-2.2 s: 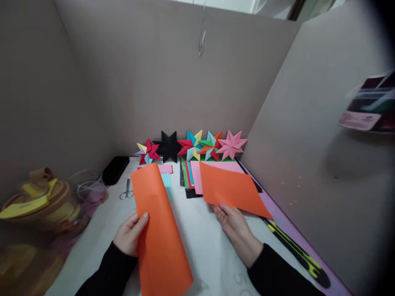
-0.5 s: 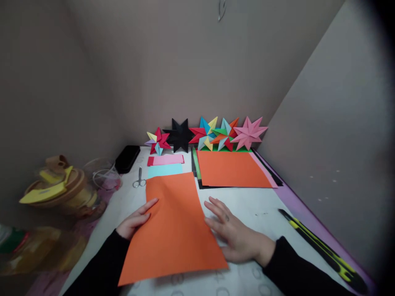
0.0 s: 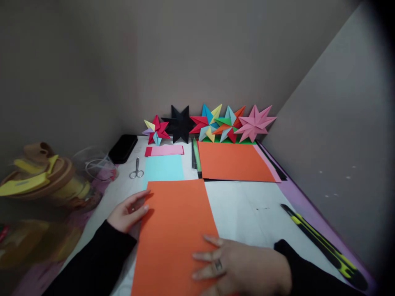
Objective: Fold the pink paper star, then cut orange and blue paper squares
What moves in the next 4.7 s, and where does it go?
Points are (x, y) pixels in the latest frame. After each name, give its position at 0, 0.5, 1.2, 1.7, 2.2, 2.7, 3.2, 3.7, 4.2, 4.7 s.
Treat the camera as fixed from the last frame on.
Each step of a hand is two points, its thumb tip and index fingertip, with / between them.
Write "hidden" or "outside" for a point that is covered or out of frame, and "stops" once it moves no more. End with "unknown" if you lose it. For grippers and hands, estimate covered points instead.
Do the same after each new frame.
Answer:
orange paper sheet: (177, 237) (184, 239) (197, 222) (192, 210) (190, 206) (192, 204) stops
left hand: (150, 205)/(150, 193) (161, 216)/(163, 201) (168, 225)/(167, 210) (155, 221)/(166, 222) (160, 212)/(163, 207) (164, 213)/(165, 210) (165, 213)/(165, 210) (165, 213)/(165, 210) (163, 216)/(165, 210) (163, 217)/(164, 209)
right hand: outside (220, 247)/(207, 247) (222, 208)/(222, 205) (231, 212)/(223, 218) (215, 212)/(212, 212) (216, 205)/(211, 202) stops

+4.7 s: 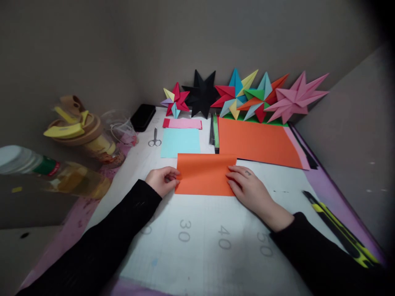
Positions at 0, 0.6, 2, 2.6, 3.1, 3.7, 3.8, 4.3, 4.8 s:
orange paper sheet: (206, 173) (206, 174) (206, 169) (204, 170) (206, 172) (203, 197) (204, 198) (202, 190) (207, 184)
left hand: (178, 181)/(179, 175) (177, 181)/(179, 176) (207, 191)/(212, 190) (209, 191)/(218, 189) (204, 192)/(219, 190) (178, 181)/(171, 167) (178, 183)/(172, 168) (177, 184)/(175, 167) (181, 187)/(178, 161)
right hand: (231, 180)/(225, 176) (231, 181)/(225, 176) (217, 189)/(209, 175) (198, 164)/(201, 151) (201, 154)/(203, 149) (206, 175)/(198, 167) (203, 196)/(195, 180) (198, 216)/(189, 198) (205, 213)/(196, 206)

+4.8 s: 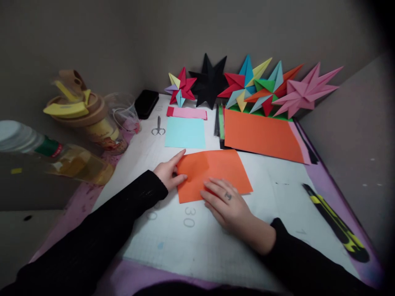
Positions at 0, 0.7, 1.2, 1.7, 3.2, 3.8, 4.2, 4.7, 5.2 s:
left hand: (185, 176)/(183, 150) (184, 179)/(184, 153) (183, 180)/(184, 156) (183, 180)/(183, 157) (183, 181)/(183, 157) (182, 180)/(183, 158) (181, 176)/(183, 170) (192, 186)/(195, 166) (186, 179)/(187, 160)
right hand: (210, 201)/(200, 195) (209, 202)/(200, 197) (205, 206)/(197, 197) (203, 210)/(195, 199) stops

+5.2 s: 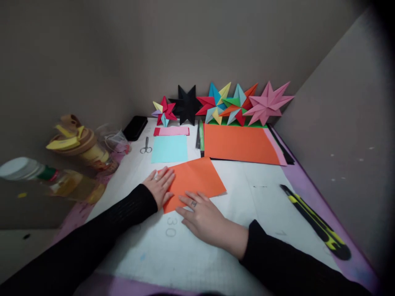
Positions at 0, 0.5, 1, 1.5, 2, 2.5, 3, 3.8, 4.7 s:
orange paper sheet: (190, 183) (190, 184) (190, 183) (190, 185) (192, 203) stops
left hand: (171, 192)/(172, 174) (179, 188)/(185, 174) (203, 177)/(203, 160) (209, 173)/(210, 162) (185, 183)/(187, 176) (182, 198)/(186, 176) (168, 193)/(161, 172) (182, 209)/(182, 180) (170, 186)/(170, 174)
right hand: (183, 220)/(176, 210) (182, 221)/(176, 209) (183, 221)/(176, 208) (182, 224)/(176, 209) (174, 236)/(171, 209) (183, 205)/(188, 176) (218, 189)/(222, 175) (184, 221)/(186, 185) (212, 188)/(214, 179)

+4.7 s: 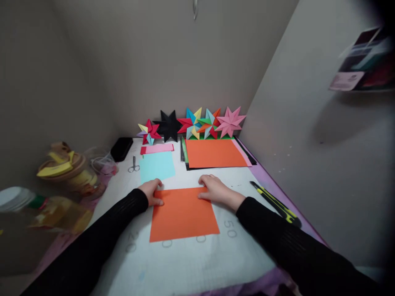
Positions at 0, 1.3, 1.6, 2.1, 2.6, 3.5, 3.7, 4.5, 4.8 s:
orange paper sheet: (183, 212) (169, 201) (167, 195) (164, 194) (164, 194) (167, 192) stops
black and yellow utility knife: (276, 204) (276, 204) (273, 200) (187, 223) (181, 217) (221, 187) (220, 188) (219, 190) (218, 190)
left hand: (162, 199)/(161, 188) (166, 244)/(167, 229) (155, 220)/(166, 208) (180, 208)/(193, 195) (182, 223)/(190, 207) (166, 219)/(183, 208) (165, 218)/(184, 208) (167, 216)/(185, 203) (174, 211)/(187, 200)
right hand: (200, 194)/(200, 186) (237, 199)/(240, 184) (271, 202)/(273, 195) (183, 216)/(179, 210) (181, 218)/(178, 220) (226, 189)/(216, 183) (226, 190)/(215, 183) (220, 192)/(209, 186) (219, 193)/(207, 187)

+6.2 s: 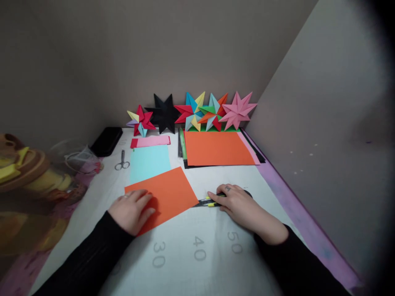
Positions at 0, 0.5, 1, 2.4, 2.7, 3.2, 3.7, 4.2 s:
orange paper sheet: (162, 198) (157, 212) (158, 215) (157, 204) stops
black and yellow utility knife: (220, 200) (222, 198) (221, 199) (215, 184) (211, 184) (211, 186) (208, 190) (204, 195)
left hand: (156, 211)/(158, 198) (143, 197)/(139, 194) (142, 208)/(138, 200) (145, 205)/(164, 193) stops
right hand: (223, 204)/(207, 194) (223, 201)/(207, 194) (223, 201)/(207, 194) (219, 186)/(202, 181) (216, 187)/(199, 183) (219, 188)/(200, 184) (214, 191)/(197, 187) (211, 197)/(192, 193)

